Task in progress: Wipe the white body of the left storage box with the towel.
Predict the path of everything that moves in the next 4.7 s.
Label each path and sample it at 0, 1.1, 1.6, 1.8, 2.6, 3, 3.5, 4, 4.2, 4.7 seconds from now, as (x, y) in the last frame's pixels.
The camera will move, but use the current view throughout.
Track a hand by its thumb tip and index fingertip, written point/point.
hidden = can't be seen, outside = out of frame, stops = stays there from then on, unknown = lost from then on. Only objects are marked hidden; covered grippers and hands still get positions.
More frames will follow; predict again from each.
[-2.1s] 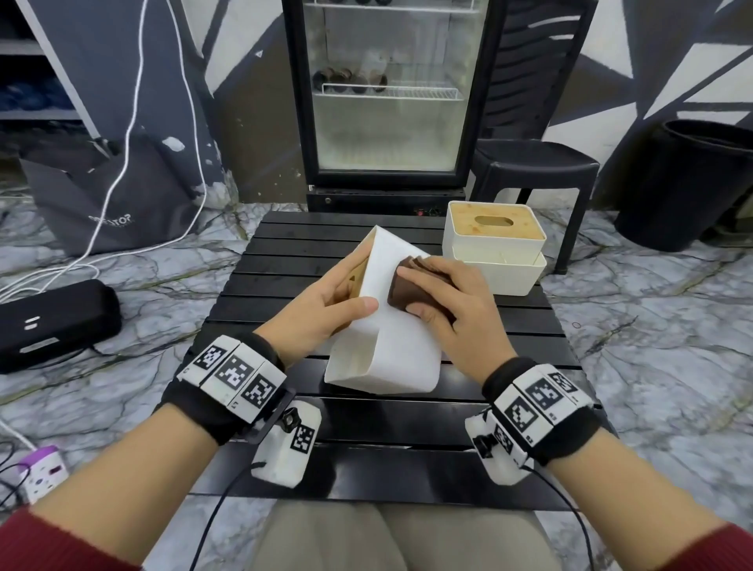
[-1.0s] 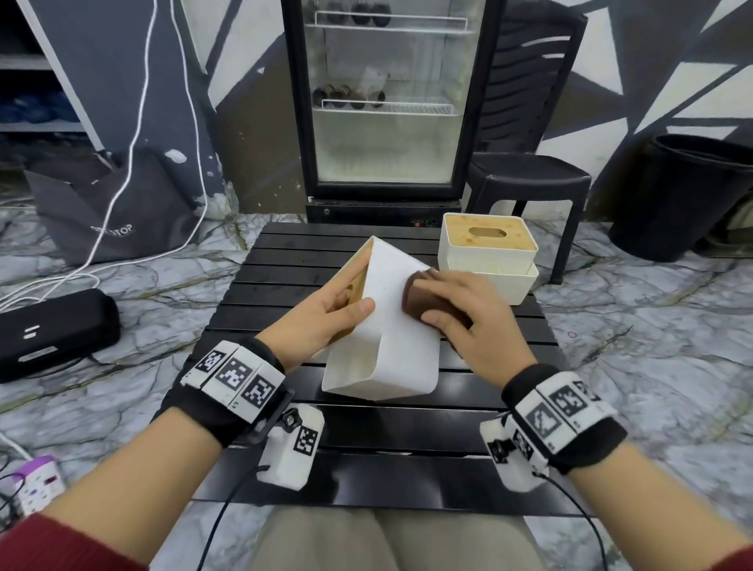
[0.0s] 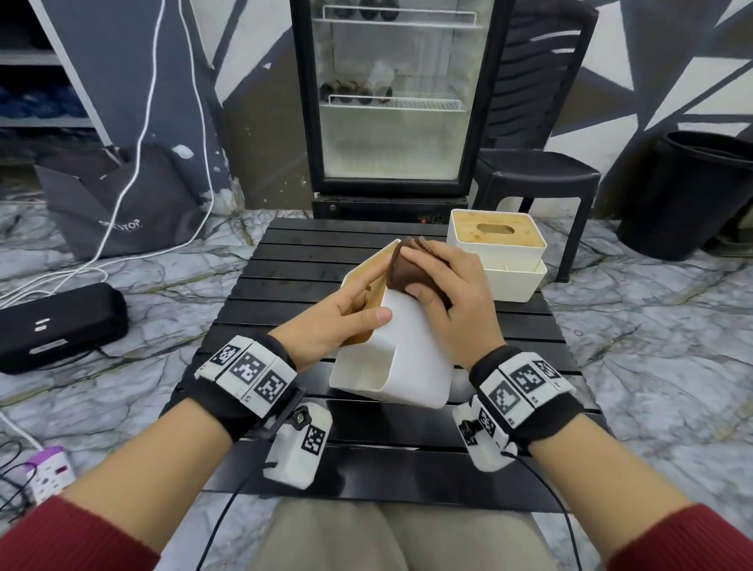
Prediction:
white storage box with wooden lid: (392, 327) (375, 316) (370, 315) (373, 316) (385, 324) (390, 325) (390, 328) (388, 319) (382, 320) (381, 328)
folded brown towel: (412, 271) (434, 295) (394, 321) (390, 314) (396, 275) (404, 256) (440, 271) (441, 313) (424, 333) (414, 342)
left hand: (396, 313)/(404, 253) (357, 290)/(356, 242) (360, 279)/(361, 240) (367, 284)/(368, 239) (376, 310)/(381, 255) (377, 314)/(384, 254) (378, 316)/(383, 255) (366, 359)/(373, 263) (380, 326)/(373, 263) (357, 308)/(373, 270)
right hand: (413, 280)/(407, 249) (433, 301)/(424, 273) (391, 335)/(383, 300) (388, 327)/(380, 292) (394, 287)/(386, 252) (400, 262)/(397, 232) (437, 275)/(428, 253) (433, 323)/(425, 287) (417, 344)/(409, 306) (408, 349)/(393, 316)

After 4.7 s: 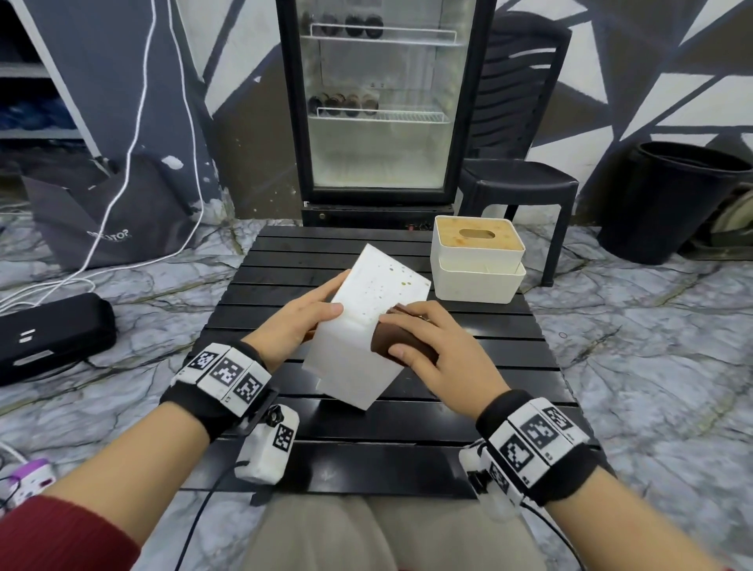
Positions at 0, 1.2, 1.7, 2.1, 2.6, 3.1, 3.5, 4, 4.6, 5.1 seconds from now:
white storage box with wooden lid: (366, 326) (367, 321) (366, 326) (371, 327) (378, 326) (381, 326) (381, 326) (380, 329) (383, 331) (386, 326)
folded brown towel: (398, 338) (429, 280) (402, 300) (381, 330) (415, 283) (430, 270) (449, 287) (399, 310) (402, 300) (419, 260)
left hand: (343, 307)/(359, 271) (341, 309)/(356, 272) (356, 311)/(366, 273) (356, 313)/(371, 276) (366, 318)/(381, 274) (368, 318)/(381, 272) (374, 317)/(383, 272) (373, 316)/(390, 277) (381, 307)/(395, 271) (381, 317)/(401, 276)
right hand: (392, 345)/(378, 314) (421, 269)/(417, 263) (396, 307)/(390, 282) (378, 341)/(373, 308) (413, 291)/(408, 269) (427, 272)/(420, 254) (444, 283)/(439, 270) (397, 319)/(391, 287) (392, 308)/(390, 274) (410, 267)/(410, 238)

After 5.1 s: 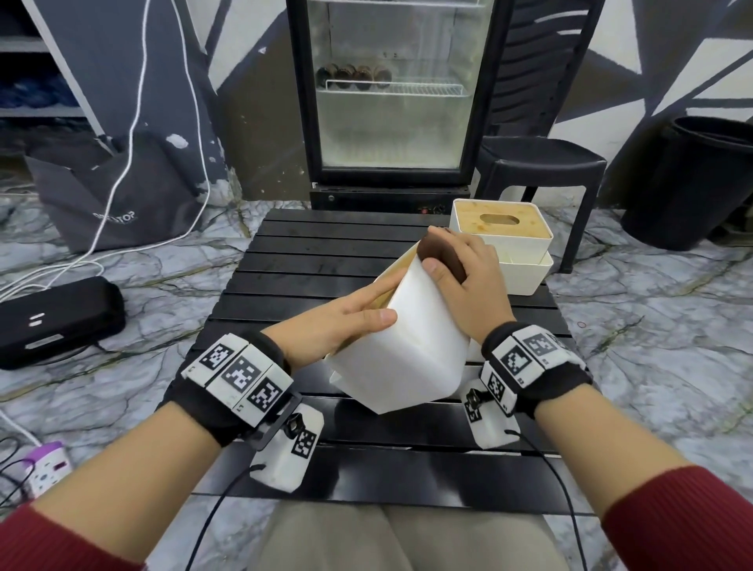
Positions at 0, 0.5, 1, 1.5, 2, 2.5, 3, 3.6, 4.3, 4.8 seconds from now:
folded brown towel: (439, 251) (453, 259) (481, 291) (417, 321) (405, 318) (430, 262) (453, 264) (486, 283) (443, 337) (454, 322)
left hand: (398, 318)/(420, 270) (395, 318)/(415, 275) (397, 310)/(422, 270) (393, 303)/(412, 269) (390, 296)/(416, 266) (392, 312)/(414, 270) (391, 312)/(406, 268) (379, 338)/(404, 274) (396, 299)/(390, 252) (388, 308)/(404, 261)
right hand: (429, 259)/(430, 226) (443, 265)/(438, 245) (471, 295)/(469, 270) (414, 342)/(407, 296) (405, 326)/(389, 283) (431, 268)/(423, 235) (449, 265)/(442, 246) (474, 280)/(477, 248) (433, 352)/(423, 309) (443, 329)/(436, 298)

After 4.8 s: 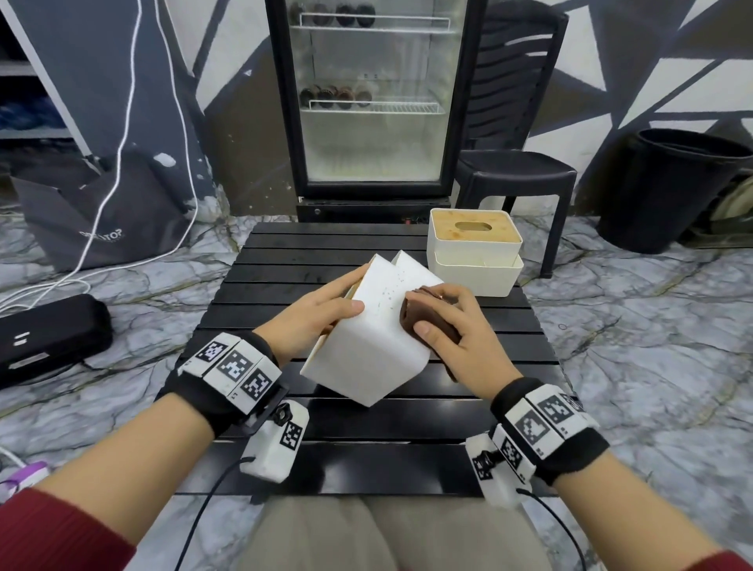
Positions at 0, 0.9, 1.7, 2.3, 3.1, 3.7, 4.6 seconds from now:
folded brown towel: (426, 318) (446, 283) (396, 318) (407, 290) (437, 269) (480, 301) (396, 297)
left hand: (365, 307)/(379, 264) (363, 310)/(378, 265) (369, 308)/(384, 264) (365, 310)/(381, 267) (370, 309)/(385, 268) (369, 306)/(388, 268) (375, 299)/(396, 267)
right hand: (416, 325)/(408, 296) (438, 276)/(432, 256) (391, 332)/(383, 297) (400, 301)/(394, 269) (430, 269)/(424, 253) (473, 299)/(468, 283) (393, 303)/(386, 266)

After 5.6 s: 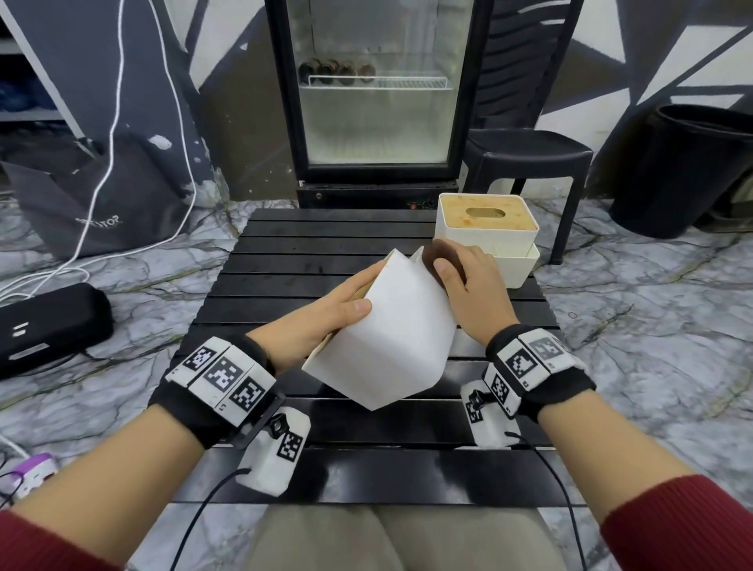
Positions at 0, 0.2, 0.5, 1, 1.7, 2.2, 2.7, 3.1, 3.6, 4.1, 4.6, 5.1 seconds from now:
white storage box with wooden lid: (385, 328) (384, 329) (382, 329) (375, 330) (377, 331) (380, 328) (399, 312) (374, 323) (372, 331) (379, 335) stops
folded brown towel: (441, 258) (453, 267) (466, 280) (378, 314) (416, 265) (446, 266) (458, 264) (431, 313) (418, 346) (448, 309) (456, 290) (463, 284)
left hand: (372, 306)/(397, 264) (370, 301)/(391, 261) (362, 300)/(388, 262) (356, 296)/(377, 258) (367, 303)/(386, 259) (364, 307)/(382, 263) (353, 348)/(375, 254) (362, 304)/(371, 266) (350, 329)/(354, 279) (354, 339)/(371, 284) stops
right hand: (442, 259)/(434, 239) (450, 268)/(442, 249) (464, 278)/(458, 259) (375, 327)/(374, 286) (411, 274)/(406, 240) (441, 268)/(435, 244) (447, 265)/(441, 230) (418, 329)/(409, 290) (406, 364)/(392, 325) (431, 315)/(426, 283) (443, 286)/(436, 256) (449, 271)/(439, 257)

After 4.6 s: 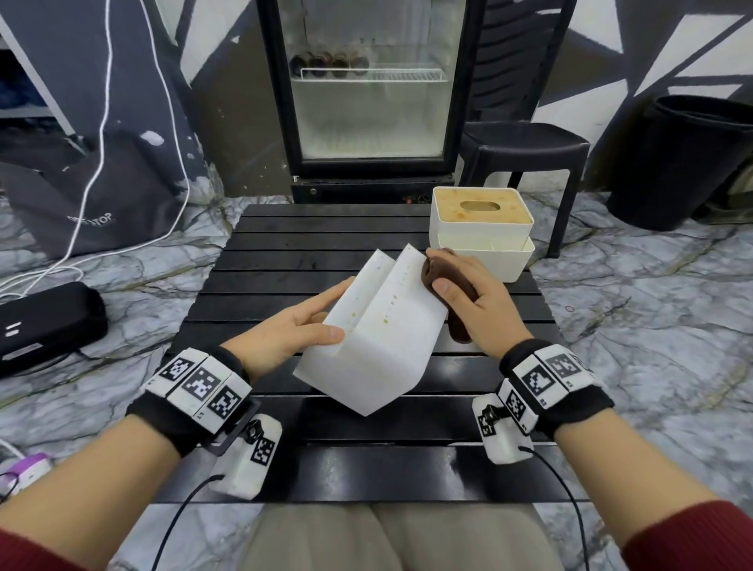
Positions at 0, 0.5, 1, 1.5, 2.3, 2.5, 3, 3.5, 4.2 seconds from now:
folded brown towel: (448, 285) (455, 279) (406, 325) (399, 318) (428, 251) (428, 251) (461, 275) (402, 314) (405, 300)
left hand: (344, 335)/(359, 279) (347, 337)/(359, 280) (352, 340)/(367, 282) (352, 339)/(367, 281) (351, 340)/(363, 281) (346, 339)/(358, 280) (350, 337)/(361, 280) (359, 340)/(371, 280) (361, 342)/(371, 279)
right hand: (435, 282)/(428, 251) (441, 266)/(431, 252) (399, 338)/(389, 296) (394, 331)/(386, 292) (420, 256)/(413, 234) (421, 251)/(413, 232) (452, 266)/(442, 253) (398, 326)/(390, 285) (402, 312)/(388, 278)

